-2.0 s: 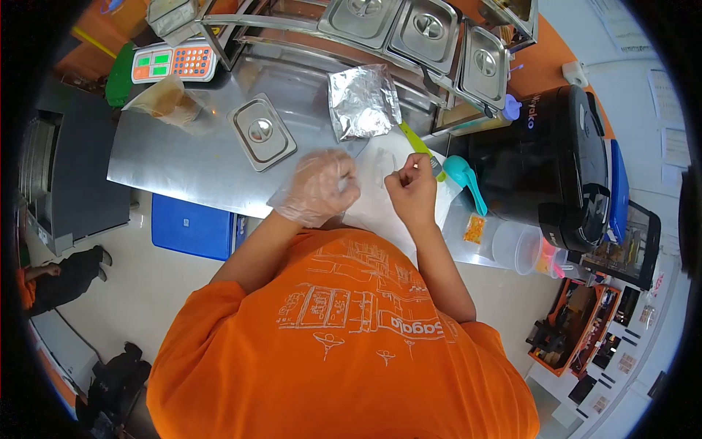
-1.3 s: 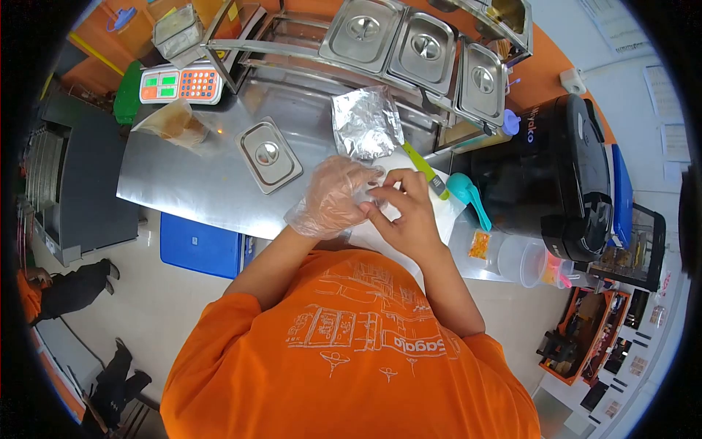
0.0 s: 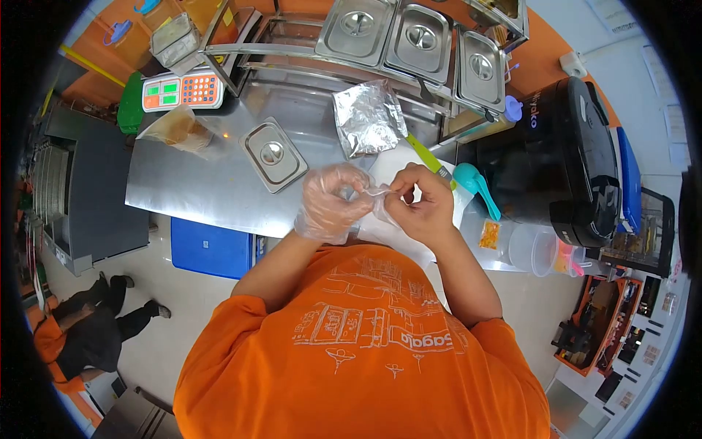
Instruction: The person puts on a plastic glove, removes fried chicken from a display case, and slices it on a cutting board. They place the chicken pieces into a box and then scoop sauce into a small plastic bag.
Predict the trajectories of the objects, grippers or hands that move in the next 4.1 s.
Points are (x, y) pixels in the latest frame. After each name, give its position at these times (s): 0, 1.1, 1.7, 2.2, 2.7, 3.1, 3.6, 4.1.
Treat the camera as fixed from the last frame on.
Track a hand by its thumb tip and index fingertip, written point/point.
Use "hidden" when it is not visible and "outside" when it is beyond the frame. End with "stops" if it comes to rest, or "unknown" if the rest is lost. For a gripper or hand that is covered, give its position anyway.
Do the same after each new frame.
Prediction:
small clear plastic bag: (378, 199) (383, 223) (385, 208) (384, 192) (379, 179) (375, 183) (376, 166) (307, 102)
left hand: (376, 196)/(359, 190) (374, 227)/(368, 219) (376, 207)/(369, 203) (373, 203)/(369, 193) (385, 196)/(385, 148) (388, 189)/(393, 158) (394, 171)/(385, 151) (333, 110)/(317, 87)
right hand: (385, 195)/(394, 190) (397, 233)/(394, 221) (394, 226)/(395, 215) (391, 214)/(396, 197) (385, 206)/(382, 184) (383, 185)/(383, 174) (397, 154)/(401, 147) outside

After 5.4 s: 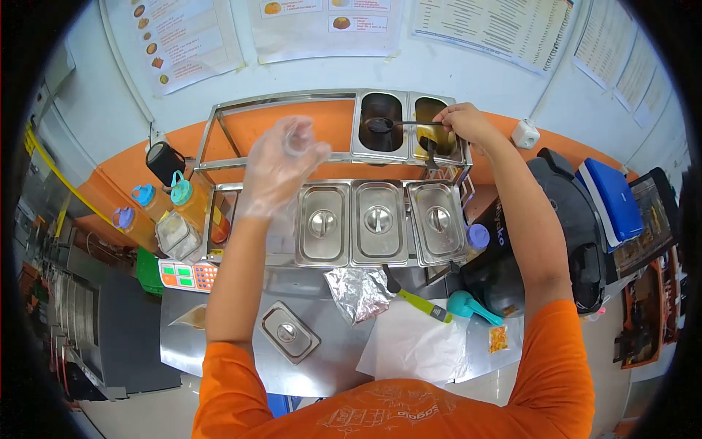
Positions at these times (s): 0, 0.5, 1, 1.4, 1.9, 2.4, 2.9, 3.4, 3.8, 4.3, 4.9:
small clear plastic bag: (296, 139) (359, 102) (376, 104) (380, 102) (359, 104) (348, 100) (348, 101) (366, 103) (365, 99) (351, 100) (345, 209)
small black sauce ladle: (399, 124) (409, 102) (412, 94) (399, 79) (405, 67) (401, 124) (408, 108) (398, 80) (392, 77) (401, 118) (389, 152)
left hand: (320, 147)/(304, 122) (370, 123)/(361, 106) (383, 124)/(371, 108) (389, 123)/(379, 110) (379, 105)/(369, 98) (367, 105)/(357, 98) (363, 109)/(355, 98) (385, 112)/(375, 102) (384, 105)/(373, 94) (377, 106)/(361, 93) (375, 224)/(354, 182)
right hand: (446, 120)/(436, 124) (460, 103)/(449, 108) (458, 90)/(448, 95) (424, 54)/(424, 55) (448, 59)/(444, 60) (419, 117)/(420, 113) (450, 106)/(443, 109) (446, 70)/(437, 68) (434, 88)/(431, 81) (427, 115)/(427, 104) (365, 197)/(361, 209)

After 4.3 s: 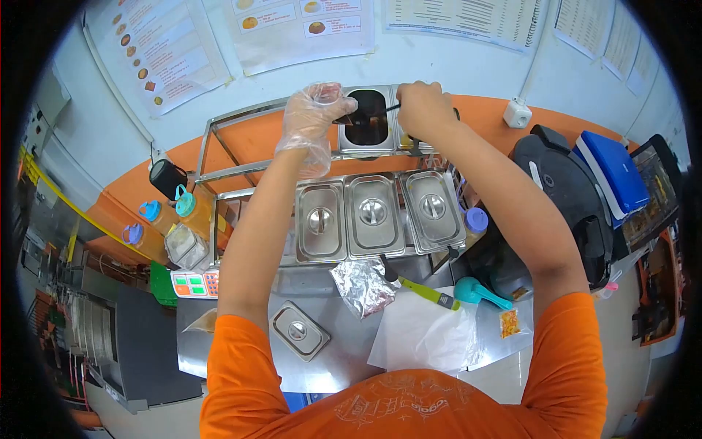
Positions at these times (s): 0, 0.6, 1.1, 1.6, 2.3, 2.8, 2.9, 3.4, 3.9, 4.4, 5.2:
small clear plastic bag: (330, 100) (334, 196) (331, 225) (360, 288) (368, 333) (373, 331) (371, 328) (370, 334) (365, 336) (363, 343) (366, 334)
small black sauce ladle: (384, 111) (373, 145) (373, 145) (373, 145) hidden hidden hidden hidden hidden hidden hidden
left hand: (355, 102)/(340, 92) (361, 213)/(337, 176) (361, 252)/(330, 205) (336, 302)/(345, 293) (358, 343)/(357, 343) (353, 338)/(350, 336) (359, 339)/(357, 334) (359, 341)/(353, 338) (365, 342)/(359, 332) (361, 343)/(356, 334) (353, 337)/(351, 333)
right hand: (406, 105)/(406, 95) (348, 189)/(347, 201) (342, 239)/(343, 244) (355, 294)/(355, 298) (371, 343)/(371, 340) (377, 336)/(380, 334) (376, 337)/(378, 335) (376, 342)/(381, 342) (368, 341)/(369, 333) (373, 340)/(372, 334) (373, 340)/(373, 313)

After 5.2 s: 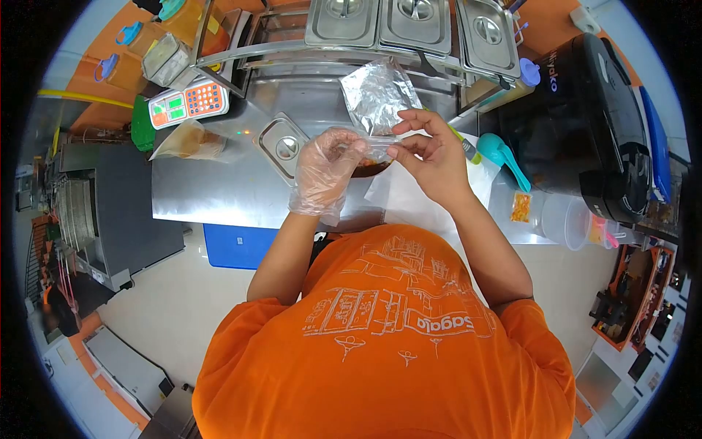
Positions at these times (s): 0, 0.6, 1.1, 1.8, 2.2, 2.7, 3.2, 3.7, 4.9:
small clear plastic bag: (374, 157) (379, 152) (375, 157) (370, 168) (366, 174) (349, 160) (339, 156) stops
left hand: (363, 146)/(361, 141) (362, 150)/(349, 123) (362, 158)/(353, 128) (372, 170)/(370, 138) (365, 171)/(364, 142) (343, 153)/(336, 131) (295, 147)/(276, 127) (250, 141)/(230, 125) (391, 141)/(379, 103)
right hand: (391, 154)/(399, 116) (393, 151)/(402, 124) (389, 156)/(397, 132) (386, 169)/(389, 148) (381, 173)/(387, 150) (448, 137)/(457, 112) (445, 179)/(450, 161) (484, 246)/(499, 231) (571, 258)/(570, 257)

